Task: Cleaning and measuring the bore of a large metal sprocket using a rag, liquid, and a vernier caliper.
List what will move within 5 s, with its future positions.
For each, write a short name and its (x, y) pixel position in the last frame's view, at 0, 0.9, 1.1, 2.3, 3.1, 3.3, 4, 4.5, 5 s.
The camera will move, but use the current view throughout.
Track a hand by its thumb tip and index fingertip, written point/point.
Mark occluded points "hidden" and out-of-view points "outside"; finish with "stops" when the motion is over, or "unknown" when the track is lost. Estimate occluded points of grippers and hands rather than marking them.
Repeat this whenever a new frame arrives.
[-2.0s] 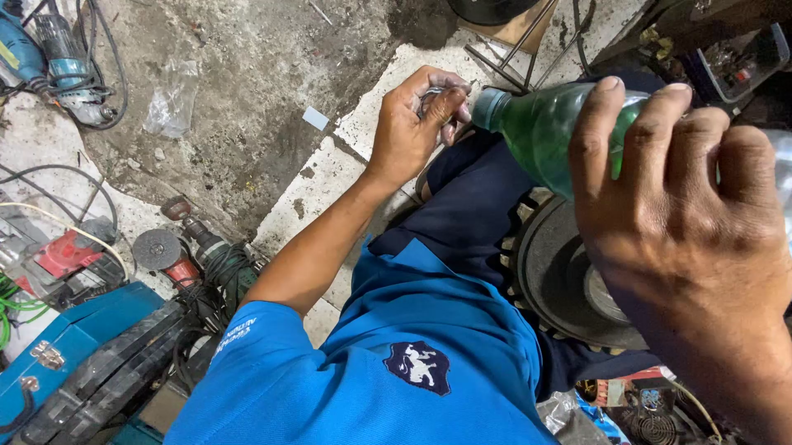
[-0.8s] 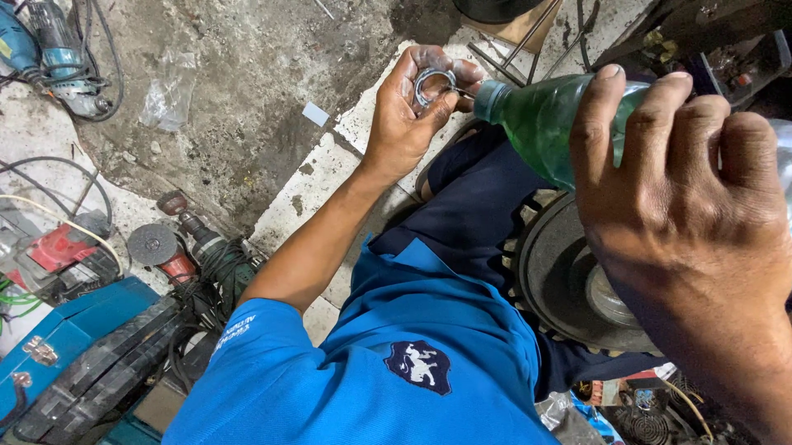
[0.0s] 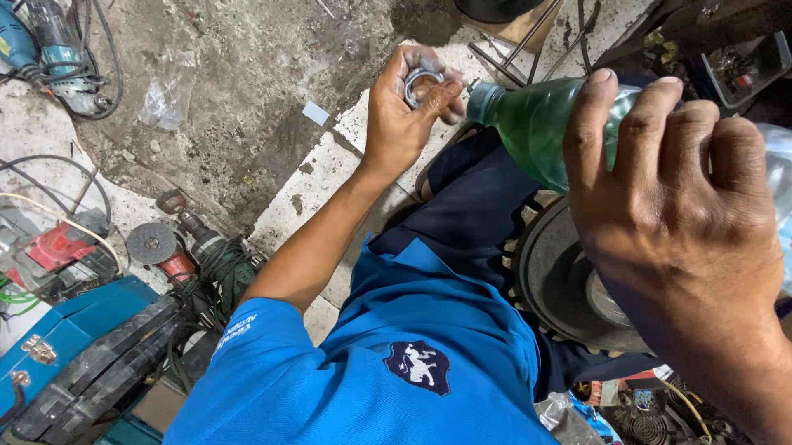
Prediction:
plastic bottle of green liquid: (615, 138) (755, 161) (751, 156) hidden hidden outside (762, 345) (775, 348) (775, 348)
small metal ring: (424, 89) (470, 84) (477, 80) (445, 31) (501, 13) outside outside outside outside
left hand: (457, 85)/(444, 70) (509, 88)/(509, 56) (514, 85)/(510, 55) (431, 5)/outside outside outside outside outside outside
right hand: (624, 128)/(612, 79) (692, 160)/(706, 86) (681, 147)/(687, 89) unknown

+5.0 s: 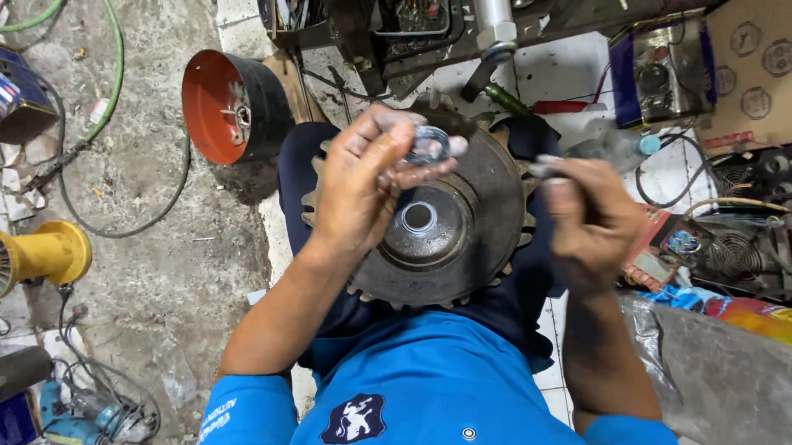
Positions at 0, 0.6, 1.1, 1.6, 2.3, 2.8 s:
small metal ring: (424, 146) (467, 168) (478, 181) (479, 178) (462, 182) (539, 183)
left hand: (410, 129)/(418, 131) (449, 176)/(455, 182) (472, 207)/(470, 185) (466, 223)/(468, 198) (467, 206)/(458, 171) (364, 139)/(344, 136)
right hand: (557, 177)/(549, 164) (480, 165)/(481, 147) (479, 163)/(485, 152) (473, 156)/(480, 144) (460, 178)/(458, 166) (526, 171)/(541, 153)

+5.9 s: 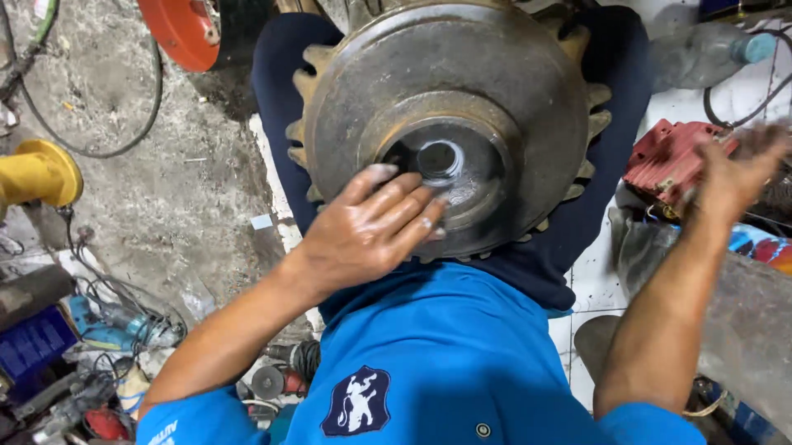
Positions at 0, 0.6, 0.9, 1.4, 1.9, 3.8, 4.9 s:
plastic bottle of green liquid: (705, 58) (705, 58) (714, 49) (663, 95) hidden hidden hidden
left hand: (447, 226)/(442, 202) (472, 238)/(457, 183) (474, 235)/(451, 187) (456, 243)/(451, 180) (467, 230)/(460, 179) (463, 236)/(434, 167) (467, 234)/(459, 164)
right hand: (699, 136)/(779, 119) (700, 62)/(727, 51) (681, 49)/(749, 53) unknown

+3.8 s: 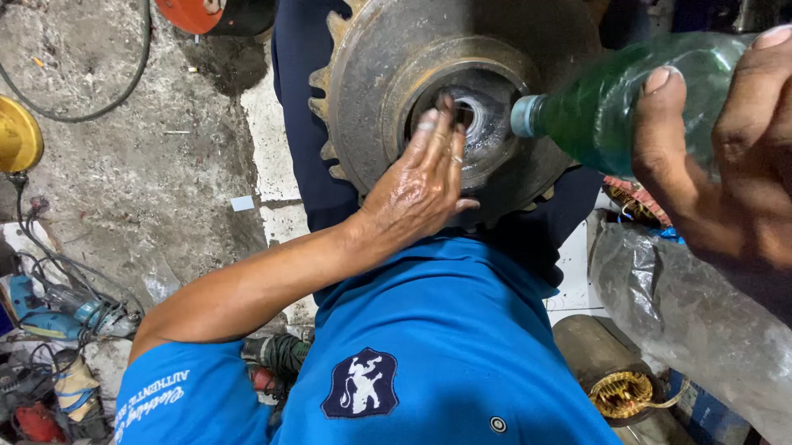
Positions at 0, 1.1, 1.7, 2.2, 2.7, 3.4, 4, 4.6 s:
plastic bottle of green liquid: hidden hidden outside (709, 82) (724, 63) stops
navy blue rag: hidden hidden (622, 158) (622, 158) (622, 158) (602, 177) (634, 143) (596, 109)
left hand: (482, 203)/(463, 127) (486, 200)/(490, 123) (522, 177)/(506, 118) (517, 194)/(497, 136) (497, 190)/(494, 137) (494, 187)/(495, 151) (463, 97)/(485, 63) (442, 27)/outside
right hand: (684, 112)/(674, 70) (697, 123)/(689, 82) (722, 100)/outside (660, 79)/(675, 104) (583, 135)/(604, 134) (574, 177)/(588, 162) (622, 172)/(616, 142) (470, 149)/(477, 143)

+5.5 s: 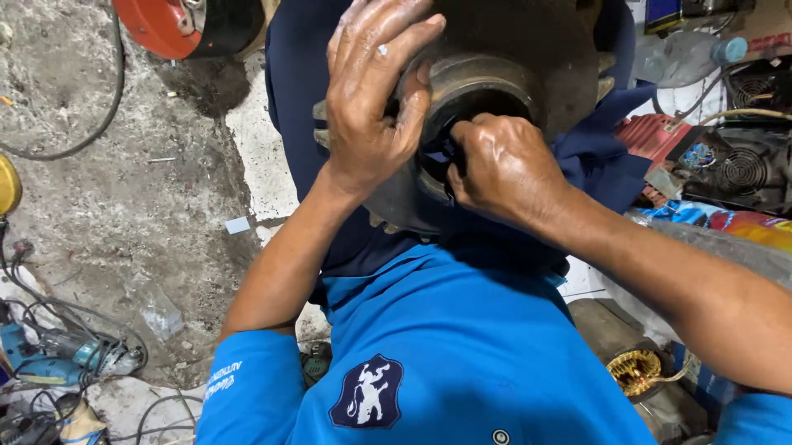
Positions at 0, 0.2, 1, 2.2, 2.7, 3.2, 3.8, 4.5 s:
navy blue rag: (594, 155) (596, 150) (612, 135) (626, 139) (632, 145) (629, 141) (597, 147) (612, 127)
left hand: (419, 58)/(436, 25) (421, 58)/(435, 20) (420, 60)/(431, 22) (405, 49)/(408, 22) (414, 53)/(417, 14) (408, 46)/(406, 19) (410, 44)/(408, 31) (405, 50)/(397, 34)
right hand: (452, 168)/(470, 154) (463, 174)/(459, 151) (476, 151)/(496, 142) (454, 136)/(455, 142) (452, 144)/(452, 156) (468, 116)/(471, 126) (449, 164)/(442, 127) (473, 144)/(484, 145)

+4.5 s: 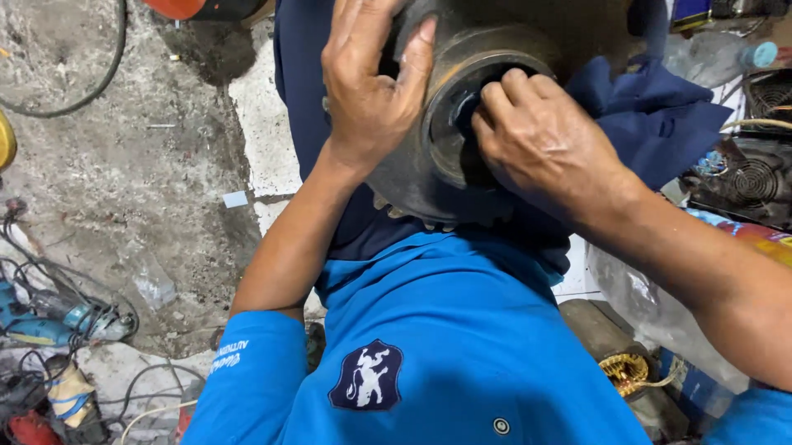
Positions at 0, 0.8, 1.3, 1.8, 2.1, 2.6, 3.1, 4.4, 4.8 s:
navy blue rag: (637, 121) (631, 147) (627, 148) (628, 133) (640, 123) (585, 178) (590, 201) (552, 208) (571, 207)
left hand: (420, 21)/(413, 2) (424, 15)/outside (424, 18)/outside (421, 21)/(414, 2) (420, 22)/outside (493, 105)/(506, 54) (549, 189)/(542, 187) (485, 225)/(479, 229) (509, 241)/(518, 197)
right hand: (483, 131)/(494, 133) (464, 147)/(485, 135) (470, 159)/(474, 138) (471, 150)/(487, 155) (509, 126)/(531, 129) (630, 151)/(617, 147) (604, 197)/(589, 181) (652, 154)/(644, 139) (671, 190)/(680, 181)

